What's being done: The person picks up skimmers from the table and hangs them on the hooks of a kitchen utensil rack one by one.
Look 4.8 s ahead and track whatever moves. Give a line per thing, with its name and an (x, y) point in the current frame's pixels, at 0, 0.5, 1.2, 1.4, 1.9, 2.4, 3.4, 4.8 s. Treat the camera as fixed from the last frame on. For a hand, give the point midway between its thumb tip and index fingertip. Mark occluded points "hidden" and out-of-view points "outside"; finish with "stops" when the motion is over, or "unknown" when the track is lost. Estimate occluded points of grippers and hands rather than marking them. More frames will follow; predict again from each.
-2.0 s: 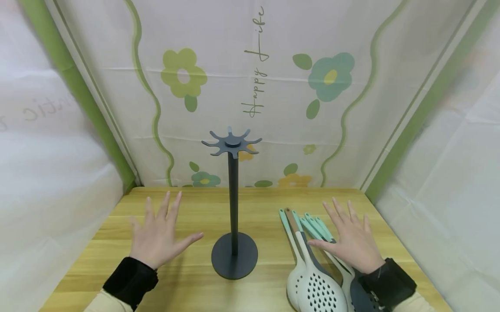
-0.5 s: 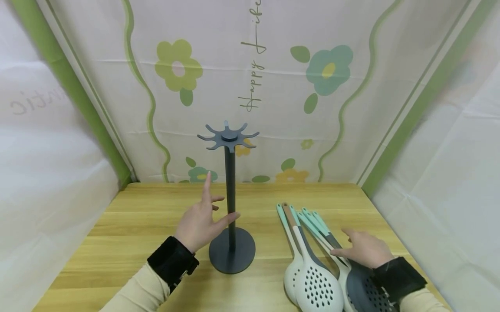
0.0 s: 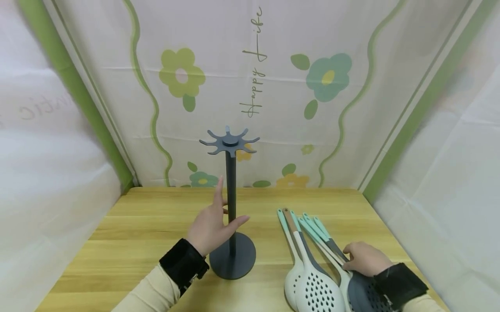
dark skimmer with mint handle: (337, 250) (337, 250) (337, 250) (338, 248) (337, 246) (336, 244) (326, 238) (304, 229)
left hand: (233, 198) (235, 198) (237, 209) stops
right hand: (342, 264) (345, 267) (345, 262) (344, 260) (342, 254) (342, 252) (329, 245) (307, 238)

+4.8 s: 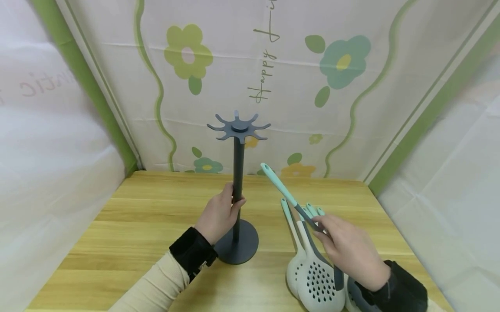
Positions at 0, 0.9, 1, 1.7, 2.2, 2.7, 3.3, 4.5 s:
dark skimmer with mint handle: (311, 223) (301, 206) (300, 203) (296, 191) (292, 191) (287, 192) (278, 195) (257, 188)
right hand: (314, 231) (303, 216) (302, 214) (297, 202) (293, 203) (288, 204) (278, 206) (271, 208)

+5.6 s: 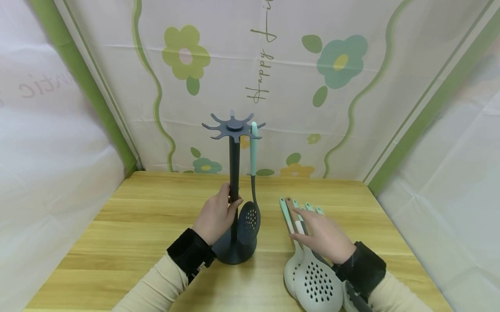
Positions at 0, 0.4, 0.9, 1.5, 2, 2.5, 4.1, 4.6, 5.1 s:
dark skimmer with mint handle: hidden hidden (337, 237) (337, 237) (337, 237) (337, 237) hidden (329, 220) (325, 210)
right hand: (291, 220) (308, 225) (322, 234) (332, 245) (338, 248) (340, 247) unknown

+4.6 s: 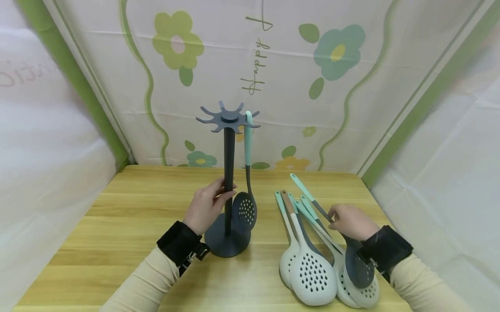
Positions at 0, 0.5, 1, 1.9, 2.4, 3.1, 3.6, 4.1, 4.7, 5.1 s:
dark skimmer with mint handle: (324, 213) (320, 203) (315, 190) (306, 185) (295, 179) (285, 178) (281, 178) (276, 177) (273, 177) (271, 178)
right hand: (330, 225) (326, 213) (319, 200) (307, 194) (295, 189) (285, 188) (281, 187) (276, 186) (274, 184) (272, 185)

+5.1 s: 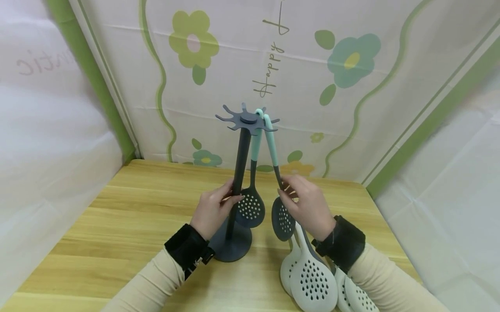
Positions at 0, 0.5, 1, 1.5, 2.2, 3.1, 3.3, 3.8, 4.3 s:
dark skimmer with mint handle: (280, 180) (274, 180) (268, 179) (265, 180) (265, 179) (262, 175) stops
right hand: (280, 188) (273, 189) (266, 190) (265, 190) (280, 196) (305, 210) (306, 217) (301, 231) (298, 241)

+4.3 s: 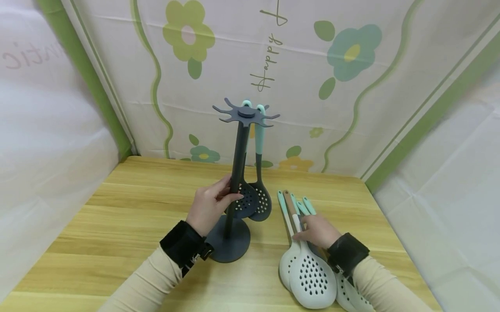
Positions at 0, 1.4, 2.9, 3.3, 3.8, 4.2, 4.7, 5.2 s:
dark skimmer with mint handle: (244, 165) (244, 165) (243, 166) (238, 165) (235, 162) stops
white skimmer with wooden handle: (301, 234) (305, 228) (300, 205) (299, 196) (292, 189) (287, 184) (285, 182) (277, 180)
right hand: (296, 238) (304, 236) (302, 208) (299, 200) (296, 192) (292, 189) (289, 186) (286, 186)

